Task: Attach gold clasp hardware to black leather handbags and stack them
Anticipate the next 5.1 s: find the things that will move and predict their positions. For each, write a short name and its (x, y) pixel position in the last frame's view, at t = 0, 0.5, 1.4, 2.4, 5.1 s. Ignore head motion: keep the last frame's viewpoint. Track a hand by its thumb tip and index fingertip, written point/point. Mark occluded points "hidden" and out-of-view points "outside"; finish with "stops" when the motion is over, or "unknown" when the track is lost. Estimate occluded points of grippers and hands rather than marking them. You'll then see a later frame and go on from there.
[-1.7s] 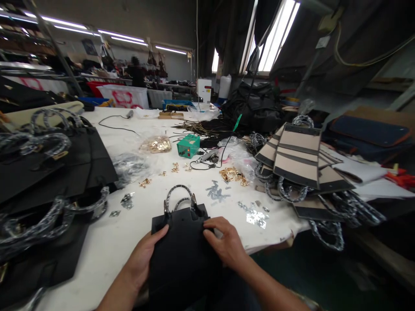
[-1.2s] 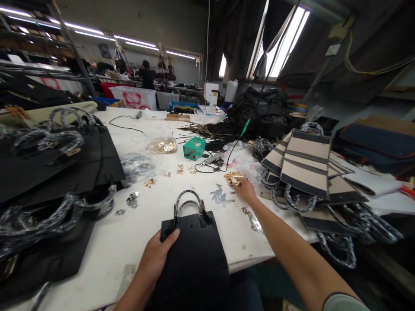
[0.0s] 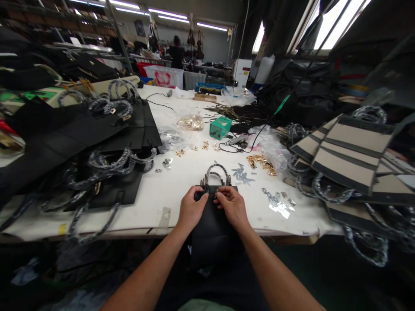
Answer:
small gold clasp: (215, 195) (218, 194) (207, 194) (205, 195) hidden
left hand: (207, 194)/(204, 192) (198, 190)/(198, 187) (198, 195)/(201, 197) (195, 196)/(202, 198) unknown
right hand: (218, 193)/(218, 190) (220, 193)/(219, 188) (208, 195)/(206, 192) (206, 196)/(205, 194) unknown

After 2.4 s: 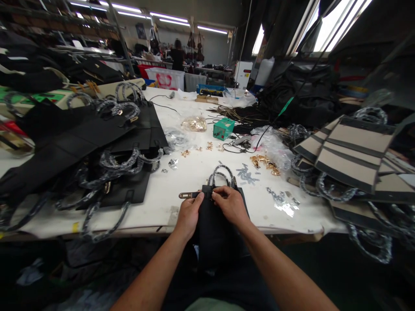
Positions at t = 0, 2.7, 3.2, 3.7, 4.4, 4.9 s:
black handbag panel with beige lining: (216, 228) hidden hidden (232, 220) (218, 219) (217, 221)
small gold clasp: (213, 194) hidden hidden hidden (200, 195) (200, 195)

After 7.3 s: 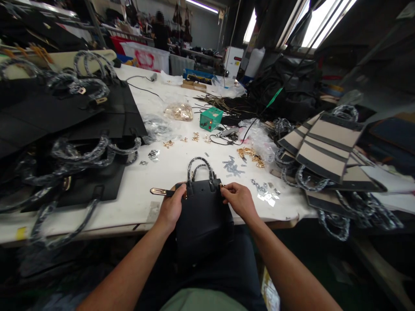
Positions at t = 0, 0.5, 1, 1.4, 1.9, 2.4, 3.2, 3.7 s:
right hand: (222, 189)/(223, 193) (219, 190)/(219, 194) (219, 190)/(217, 187) (220, 190)/(218, 189) (219, 190)/(217, 188) (219, 190)/(217, 181) (215, 190)/(217, 188) (217, 194)/(217, 187)

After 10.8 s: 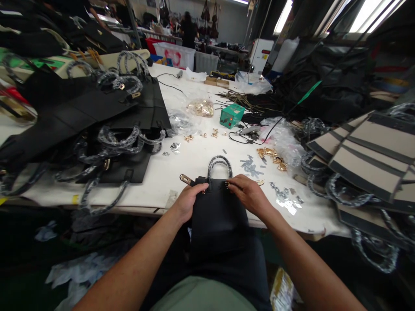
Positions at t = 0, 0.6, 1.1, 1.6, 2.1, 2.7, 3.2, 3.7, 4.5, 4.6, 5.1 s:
small gold clasp: (227, 185) (222, 185) (220, 185) (221, 186) (222, 188) hidden hidden hidden hidden hidden (219, 192)
right hand: (230, 186)/(223, 183) (225, 186)/(218, 185) (226, 189)/(216, 186) (225, 190)/(219, 187) (225, 192)/(219, 189) (221, 191)/(219, 188) (219, 193)/(220, 190) (219, 194)/(218, 193) (219, 191)/(217, 192) (219, 191)/(217, 192) (222, 192)/(227, 182)

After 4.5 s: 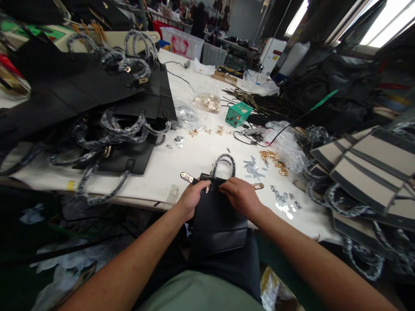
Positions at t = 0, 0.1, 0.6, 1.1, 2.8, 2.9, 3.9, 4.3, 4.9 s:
black handbag panel with beige lining: (219, 216) (219, 217) (220, 221) (223, 223) outside outside (396, 178) stops
small gold clasp: hidden hidden (224, 191) (251, 192) hidden hidden hidden hidden hidden
right hand: (224, 190)/(220, 190) (223, 190)/(221, 190) (226, 192)/(233, 182) (255, 198)/(261, 185) outside outside (237, 187)/(238, 178) (266, 157)/(267, 153) (262, 162)/(260, 162)

